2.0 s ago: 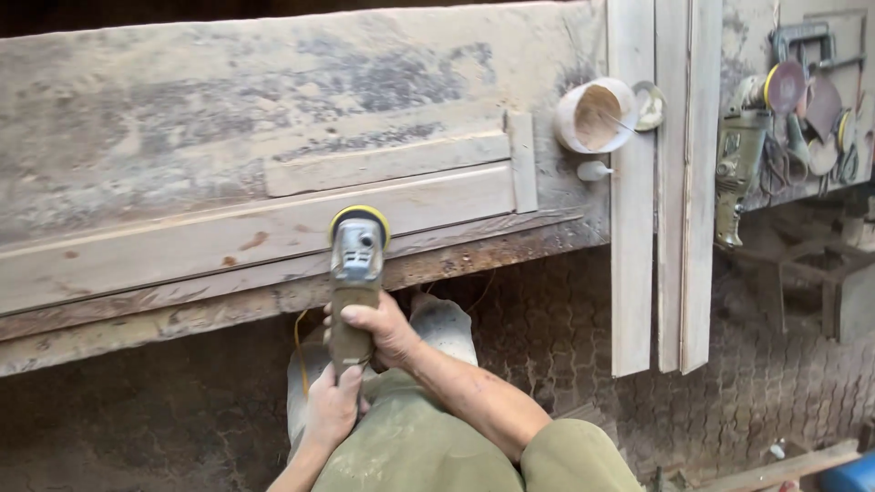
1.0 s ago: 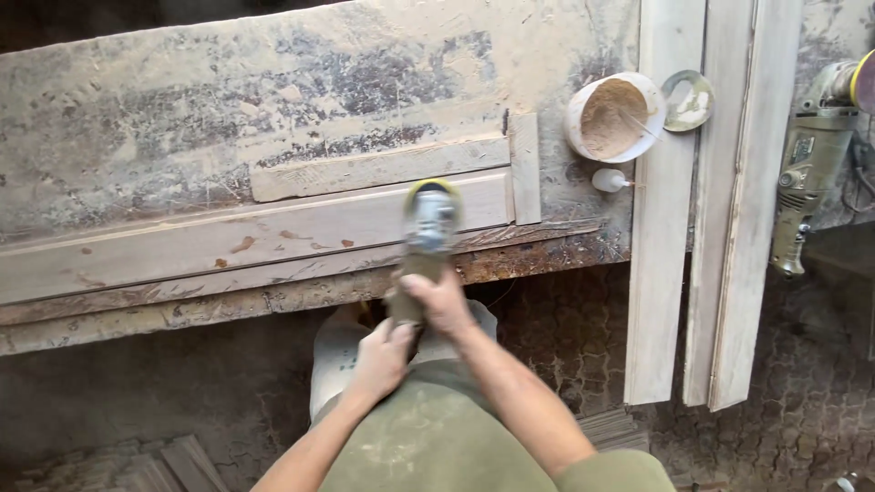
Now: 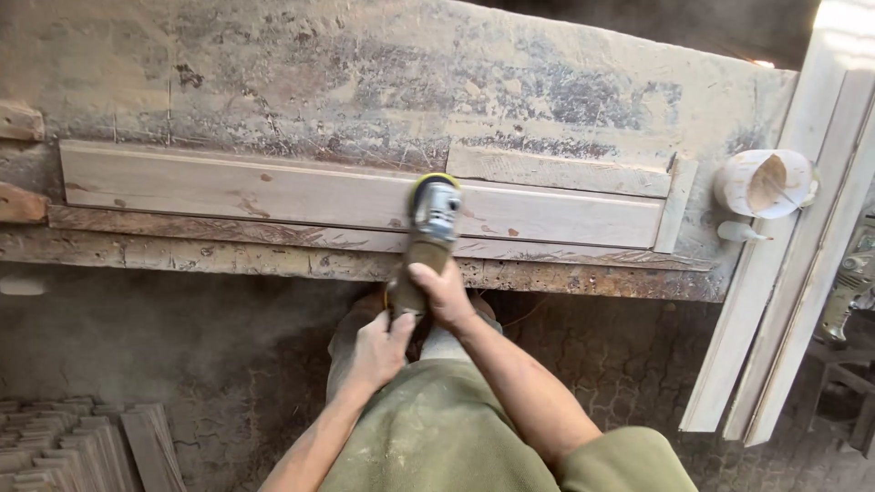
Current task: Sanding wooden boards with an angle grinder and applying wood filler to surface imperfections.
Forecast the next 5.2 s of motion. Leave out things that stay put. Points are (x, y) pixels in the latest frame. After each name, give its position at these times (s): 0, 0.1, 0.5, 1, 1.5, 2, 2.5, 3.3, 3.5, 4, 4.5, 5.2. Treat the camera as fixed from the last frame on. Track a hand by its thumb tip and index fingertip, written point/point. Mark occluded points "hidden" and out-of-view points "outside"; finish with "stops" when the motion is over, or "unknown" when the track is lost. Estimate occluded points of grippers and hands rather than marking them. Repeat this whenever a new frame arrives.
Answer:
olive angle grinder with sanding disc and yellow cord: (427, 246) (431, 245) (377, 252) (576, 260) (492, 250) (387, 269) (586, 273) (388, 275) (474, 273) (344, 270) (447, 282) (562, 274)
left hand: (408, 318)/(401, 328) (410, 315)/(402, 326) (373, 319)/(381, 346) (556, 328)/(544, 325) (478, 311)/(453, 316) (383, 341)/(388, 349) (560, 330)/(544, 336) (386, 346)/(385, 358) (449, 347)/(439, 349) (344, 343)/(345, 357) (429, 351)/(429, 359) (542, 328)/(504, 336)
right hand: (394, 268)/(405, 254) (402, 266)/(413, 255) (359, 275)/(374, 256) (555, 276)/(552, 257) (477, 264)/(475, 251) (377, 298)/(385, 270) (564, 284)/(564, 272) (374, 302)/(389, 273) (447, 294)/(451, 283) (325, 302)/(337, 275) (444, 309)/(446, 278) (545, 285)/(540, 269)

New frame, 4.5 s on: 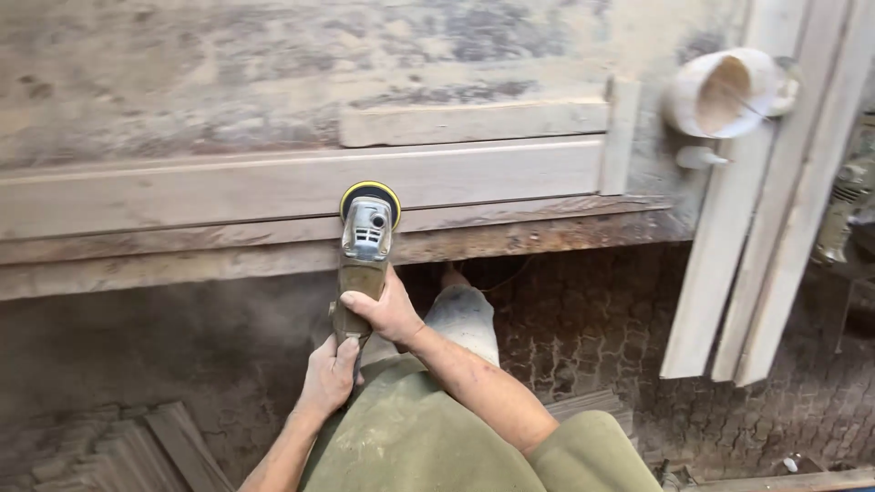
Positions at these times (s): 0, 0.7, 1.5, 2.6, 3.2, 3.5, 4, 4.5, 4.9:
olive angle grinder with sanding disc and yellow cord: (362, 267) (485, 241) (137, 281) (77, 278) (4, 300) (206, 283) (388, 261) (151, 282) (220, 274)
left hand: (353, 340)/(361, 347) (457, 305)/(433, 315) (137, 351)/(161, 365) (72, 361)/(102, 381) (39, 370)/(82, 389) (208, 362)/(226, 376) (352, 325)/(347, 331) (159, 354)/(184, 374) (223, 349)/(226, 372)
right hand: (350, 299)/(357, 263) (470, 255)/(469, 238) (116, 315)/(131, 286) (11, 320)/(40, 301) outside (171, 318)/(188, 292) (382, 268)/(379, 259) (114, 318)/(130, 290) (175, 305)/(193, 285)

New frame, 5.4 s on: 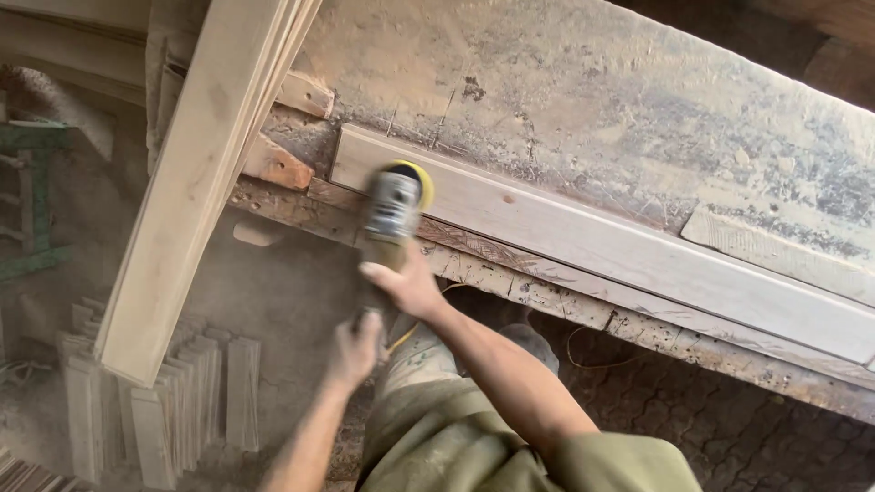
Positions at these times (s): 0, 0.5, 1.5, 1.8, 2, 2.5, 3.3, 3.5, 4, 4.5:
olive angle grinder with sanding disc and yellow cord: (384, 246) (482, 265) (318, 240) (444, 274) (590, 304) (862, 399) (577, 300) (693, 335) (736, 369) (438, 289)
left hand: (384, 315)/(390, 338) (466, 332)/(459, 354) (318, 312)/(346, 332) (425, 342)/(433, 365) (557, 372)/(547, 387) (855, 448)/(763, 419) (568, 366)/(567, 403) (662, 395)/(640, 405) (723, 427)/(665, 414) (447, 361)/(442, 379)
right hand: (365, 268)/(374, 241) (461, 283)/(470, 261) (308, 263)/(320, 247) (455, 305)/(450, 278) (605, 341)/(592, 306) (848, 390)/(829, 372) (569, 327)/(566, 301) (685, 346)/(679, 329) (723, 378)/(712, 357) (427, 322)/(428, 301)

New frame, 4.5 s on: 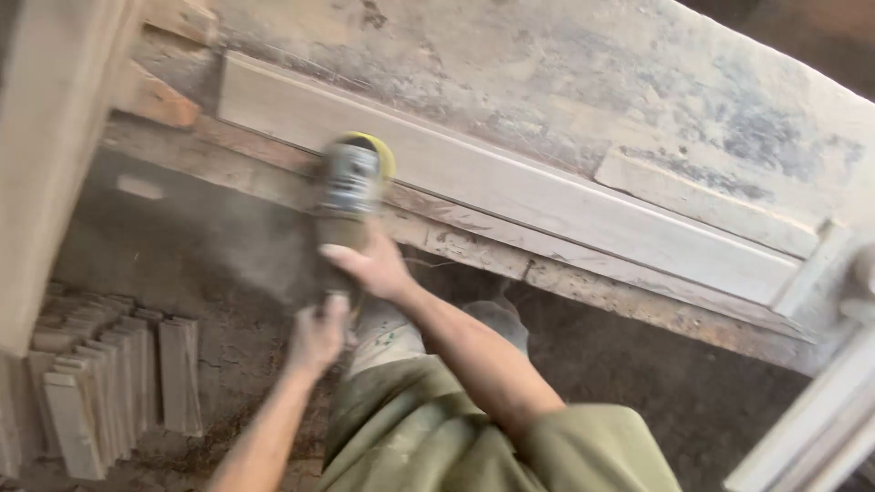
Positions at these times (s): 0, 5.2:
olive angle grinder with sanding disc and yellow cord: (344, 225) outside
left hand: (355, 302)/(356, 326) (476, 278)/(455, 281)
right hand: (325, 257)/(331, 238) (827, 465)/(842, 432)

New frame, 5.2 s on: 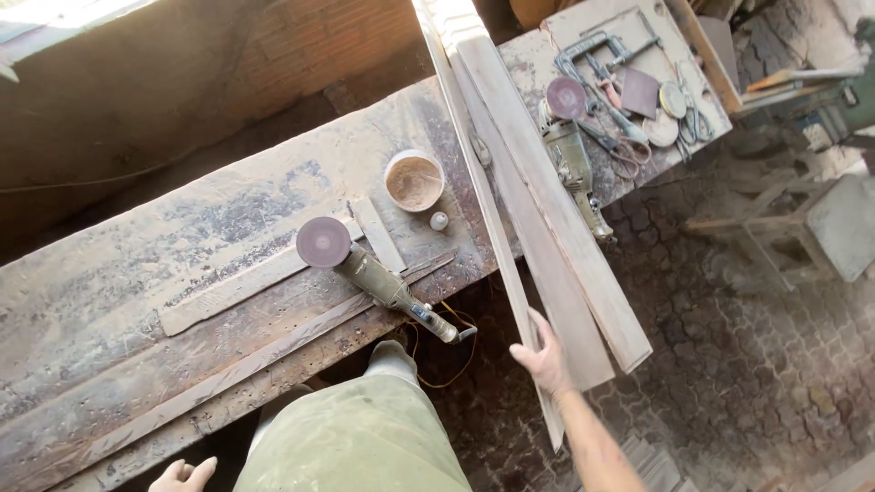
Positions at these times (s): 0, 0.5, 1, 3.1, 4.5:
olive angle grinder with sanding disc and yellow cord: (372, 277) (372, 277) (372, 277) (372, 277) (481, 247)
long pale grooved wooden board: (485, 205) (265, 193) (5, 482) (200, 362) (175, 368)
left hand: (211, 462)/(197, 480) (214, 414)/(209, 399) outside (152, 408)/(136, 385) (283, 466)/(266, 482)
right hand: (510, 352)/(526, 307) (458, 388)/(463, 331) (258, 416)/(214, 369) (383, 310)/(389, 307) (472, 283)/(510, 256)

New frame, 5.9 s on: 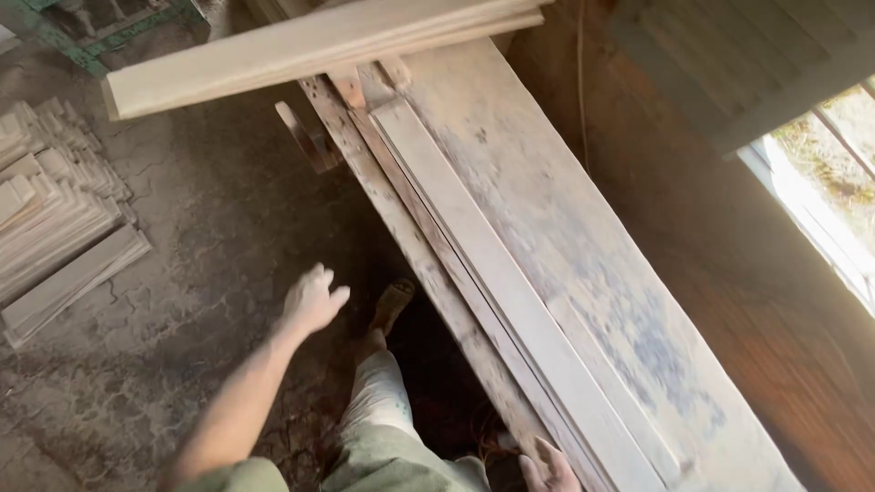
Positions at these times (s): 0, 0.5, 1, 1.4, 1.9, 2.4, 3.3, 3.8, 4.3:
long pale wooden board with knots: (321, 48) (315, 35) outside (503, 166) (571, 215) (678, 373) stops
left hand: (344, 291)/(329, 283) (308, 78)/(294, 61) (283, 63)/(276, 38) (461, 193)/(473, 177) (517, 227)/(531, 206) unknown

